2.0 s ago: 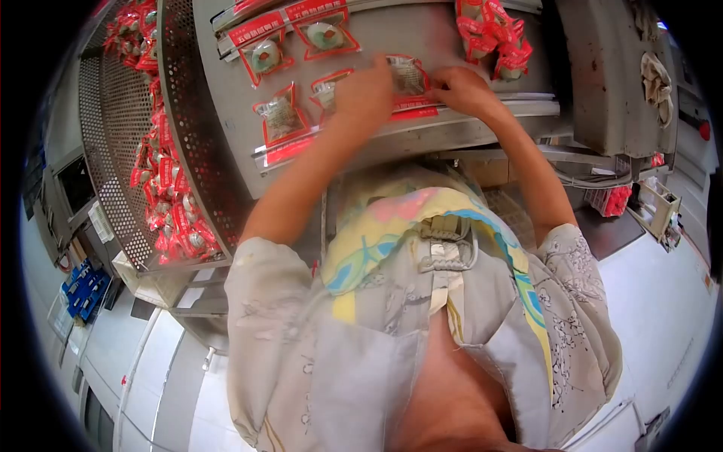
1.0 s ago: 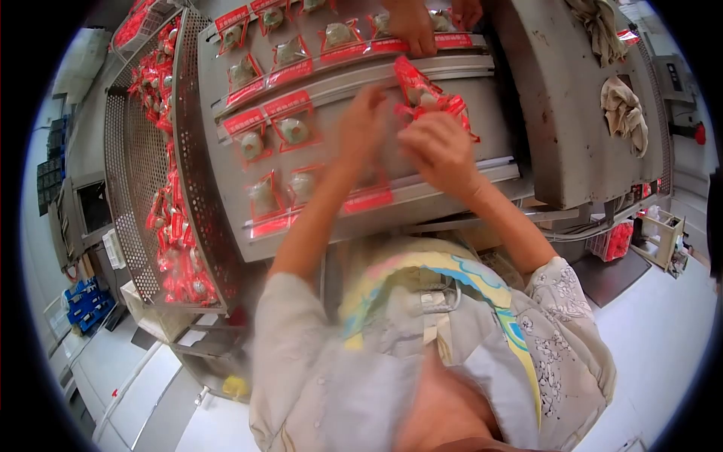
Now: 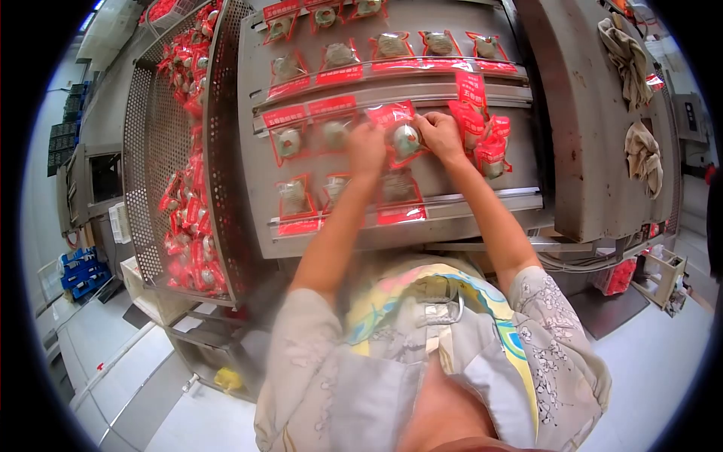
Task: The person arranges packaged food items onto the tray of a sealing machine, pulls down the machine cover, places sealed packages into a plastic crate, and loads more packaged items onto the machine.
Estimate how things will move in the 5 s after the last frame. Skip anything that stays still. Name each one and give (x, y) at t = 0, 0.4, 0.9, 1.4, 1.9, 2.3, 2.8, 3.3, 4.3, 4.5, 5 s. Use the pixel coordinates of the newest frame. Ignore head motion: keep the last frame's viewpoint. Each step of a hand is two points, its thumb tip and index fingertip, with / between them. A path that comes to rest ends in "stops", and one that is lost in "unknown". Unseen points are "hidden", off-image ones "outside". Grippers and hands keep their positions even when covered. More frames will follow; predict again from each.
red egg packet: (400, 134) (402, 132) (395, 111) (388, 117) stops
red egg packet: (471, 95) (471, 95) (471, 95) (471, 95) (478, 101) (445, 132) (445, 117) (441, 103) (441, 114) stops
red egg packet: hidden hidden hidden hidden hidden (508, 109) (508, 109) (508, 109) (504, 122) (496, 131) (492, 115)
left hand: (379, 126)/(382, 130) (380, 129)/(381, 130) (399, 138)/(401, 113) (425, 122)/(428, 103) (466, 102)/(462, 102) (423, 127)/(424, 128) (444, 120)/(428, 111) (460, 131)/(461, 111) (487, 111)/(485, 114) (476, 120)/(470, 122) (486, 112)/(472, 110)
right hand: (414, 115)/(415, 128) (415, 109)/(416, 119) (416, 99)/(422, 103) (436, 135)/(438, 118) (494, 130)/(504, 113) (460, 115)/(463, 122) (460, 105)/(458, 113) (459, 77)/(465, 73) (518, 115)/(513, 120) (510, 122)/(513, 130) (503, 104)/(503, 116)

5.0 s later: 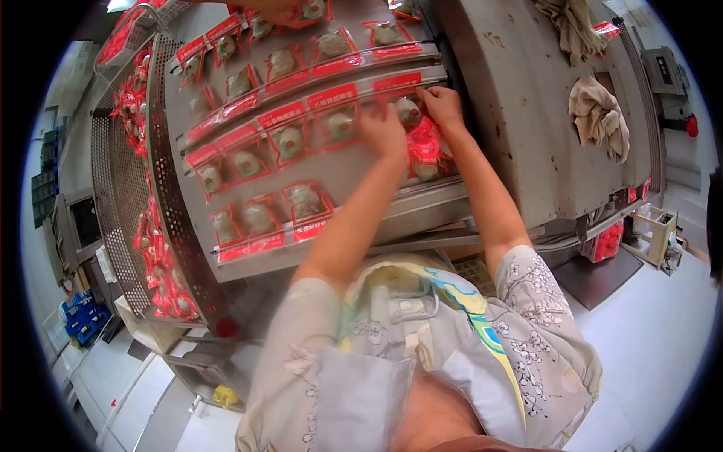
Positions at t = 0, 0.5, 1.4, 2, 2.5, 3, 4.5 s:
red egg packet: (424, 139) (420, 158) (388, 200) (378, 185) (362, 179) (360, 189) (360, 187)
red egg packet: (426, 167) (426, 167) (426, 167) (426, 167) (426, 167) (412, 156) (424, 188)
left hand: (391, 104)/(379, 104) (427, 169)/(402, 148) (378, 188)/(370, 196) (367, 199)/(364, 191) (345, 201)/(334, 182) (352, 219)/(348, 202) (419, 201)/(414, 187)
right hand: (415, 90)/(419, 102) (392, 74)/(404, 67) (390, 193)/(397, 205) (388, 185)/(390, 188) (377, 190)/(389, 184) (387, 168)/(397, 156) (433, 195)/(443, 206)

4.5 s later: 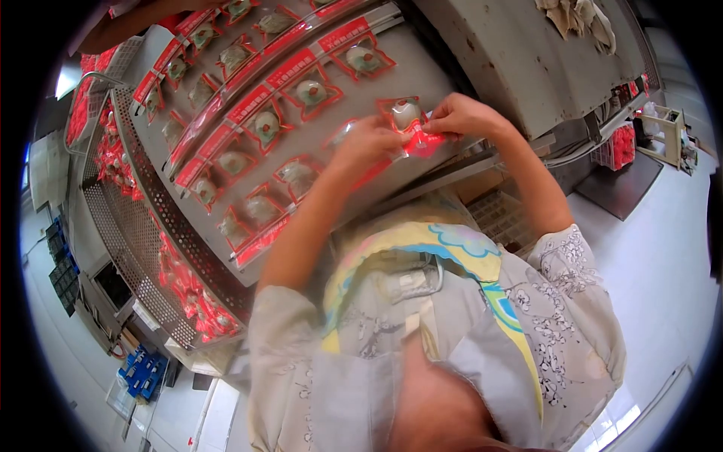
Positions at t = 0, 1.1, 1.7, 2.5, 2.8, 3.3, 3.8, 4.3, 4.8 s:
red egg packet: (411, 123) (404, 111) (405, 110) (401, 120) (403, 121) (403, 121) (403, 121) (403, 121) hidden
steel sealing machine cover: (531, 45) (531, 45) (531, 45) (531, 45) (531, 45) (531, 45) (552, 8) outside outside
left hand: (410, 138)/(402, 126) (387, 124)/(364, 106) (415, 146)/(423, 137) (372, 194)/(371, 181) (325, 213)/(322, 208) (287, 238)/(283, 236) (338, 247)/(320, 244) (434, 219)/(425, 204) (620, 288)/(627, 278)
right hand: (424, 128)/(439, 137) (428, 110)/(432, 104) (425, 104)/(430, 100) (416, 151)/(415, 144) (407, 192)/(408, 188) (411, 224)/(411, 219) (637, 138)/(636, 118) (649, 104)/(649, 102) (682, 173)/(687, 173)

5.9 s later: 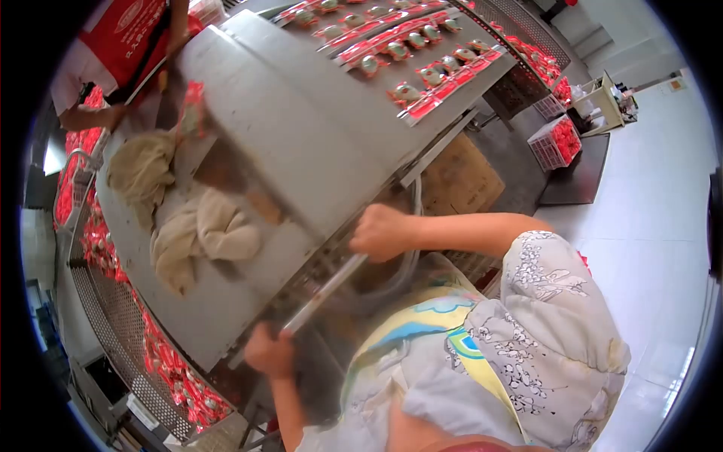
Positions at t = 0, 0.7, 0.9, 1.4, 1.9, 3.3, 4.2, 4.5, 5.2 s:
steel sealing machine cover: (243, 186) (301, 56) stops
bunch of sealed red egg packets: (416, 95) (416, 95) (416, 95) (416, 95) (419, 90) (502, 34) hidden hidden hidden
bunch of sealed red egg packets: (472, 56) (472, 56) (472, 56) (472, 56) (470, 53) (523, 31) hidden hidden hidden
bunch of sealed red egg packets: (378, 55) (378, 55) (378, 55) (378, 55) (378, 55) (378, 55) (378, 55) (378, 55) (398, 51)
left hand: (286, 322)/(269, 327) (472, 106)/(453, 87) (468, 95)/(451, 80) (417, 84)/(393, 82) (437, 74)/(408, 59) (516, 27)/(509, 22) (522, 35)/(518, 23) (460, 23)/(449, 9) (420, 46)/(396, 42)
right hand: (373, 252)/(373, 245) (521, 101)/(513, 65) (631, 61)/(607, 14) (599, 4)/outside (479, 51)/(471, 36) (529, 22)/(524, 23) (514, 38)/(510, 27) (502, 21)/(499, 13) (434, 35)/(435, 23)

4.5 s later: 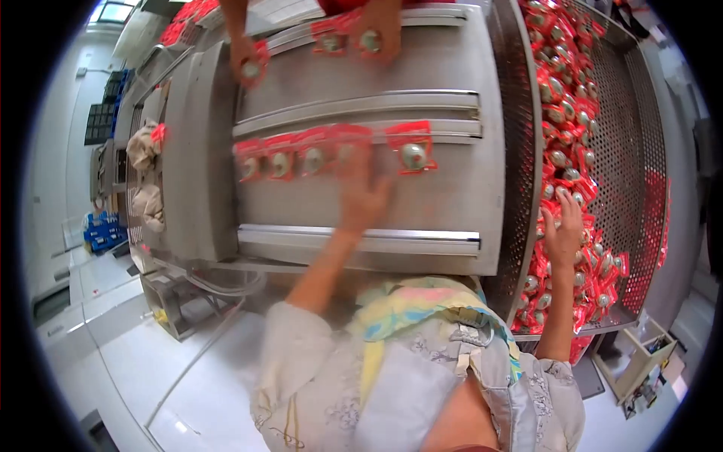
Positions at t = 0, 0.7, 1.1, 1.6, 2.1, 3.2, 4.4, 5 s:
bunch of sealed red egg packets: (269, 162) (290, 166) (318, 192) (359, 196) (560, 190) hidden hidden hidden
bunch of sealed red egg packets: (378, 151) (351, 152) (356, 153) (404, 202) (600, 224) (593, 219) hidden hidden
left hand: (388, 177)/(369, 149) (302, 178)/(275, 163) (318, 212)/(296, 169) (363, 225)/(368, 191) (568, 208)/(578, 175) (521, 276)/(544, 252) (325, 410)/(335, 421) (278, 393)/(293, 406)
right hand: (546, 210)/(561, 193) (340, 170)/(367, 149) (339, 167)/(367, 141) (390, 223)/(409, 195) (593, 229)/(607, 224) (577, 237)/(596, 235) (300, 415)/(300, 417) (275, 390)/(281, 396)

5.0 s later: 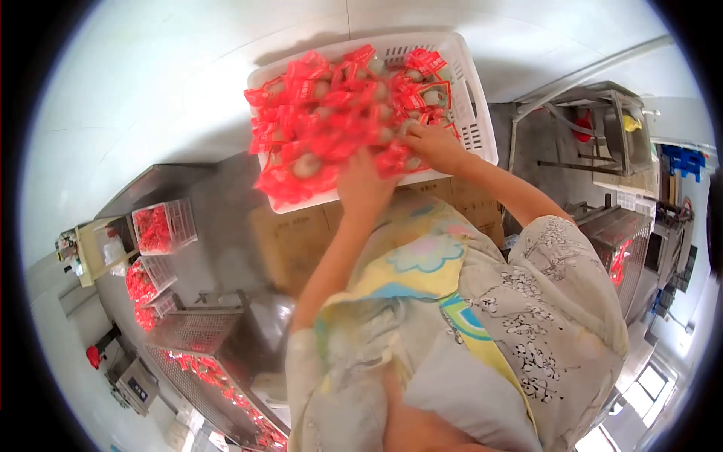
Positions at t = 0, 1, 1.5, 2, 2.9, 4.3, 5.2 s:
bunch of red egg packets: (367, 147) (368, 134) (367, 136) (354, 133) (298, 409) (363, 429) (360, 432)
bunch of red egg packets: hidden (360, 75) (361, 82) (420, 47) (267, 343) (316, 419) (316, 419)
red egg packet: hidden hidden hidden hidden hidden outside (397, 425)
left hand: (400, 178)/(363, 145) (404, 131)/(375, 116) (398, 126)/(384, 129) (374, 132)/(362, 136) (306, 436)/(309, 440) (377, 435)/(388, 444) (407, 426)/(415, 423)
right hand: (418, 148)/(402, 139) (365, 96)/(353, 45) (353, 100)/(349, 81) (414, 44)/(418, 40) (268, 394)/(259, 396) outside (390, 430)/(391, 426)

